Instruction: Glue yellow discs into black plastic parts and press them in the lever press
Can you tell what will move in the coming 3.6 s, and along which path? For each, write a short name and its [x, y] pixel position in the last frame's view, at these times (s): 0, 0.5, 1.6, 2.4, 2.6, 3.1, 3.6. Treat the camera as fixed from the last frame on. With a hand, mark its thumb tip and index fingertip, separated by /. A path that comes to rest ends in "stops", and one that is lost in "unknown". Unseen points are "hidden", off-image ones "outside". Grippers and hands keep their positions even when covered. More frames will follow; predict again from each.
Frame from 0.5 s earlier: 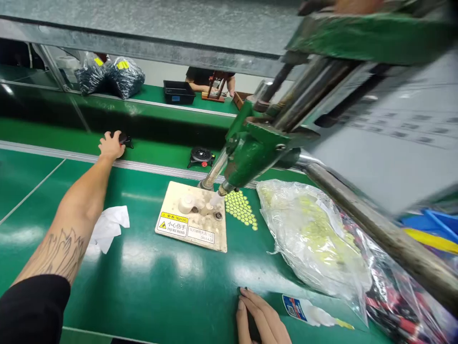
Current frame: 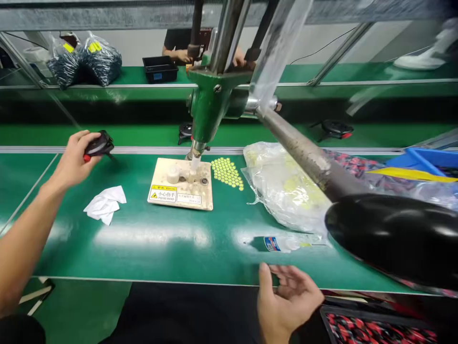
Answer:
black round plastic part with red knob: [99, 145] [140, 229] [167, 235] [164, 241] stops
white glue bottle with blue label: [281, 244] [278, 245] [202, 187] [218, 192] [220, 196] [209, 216] [202, 217]
left hand: [103, 155]/[105, 134] [134, 250]/[140, 219] [172, 234]/[175, 220] [169, 239]/[173, 232] stops
right hand: [261, 260]/[286, 263] [265, 242]/[273, 252] [208, 186]/[205, 181] [222, 184]/[214, 192] [219, 191]/[216, 194] [201, 221]/[205, 207] [194, 224]/[198, 211]

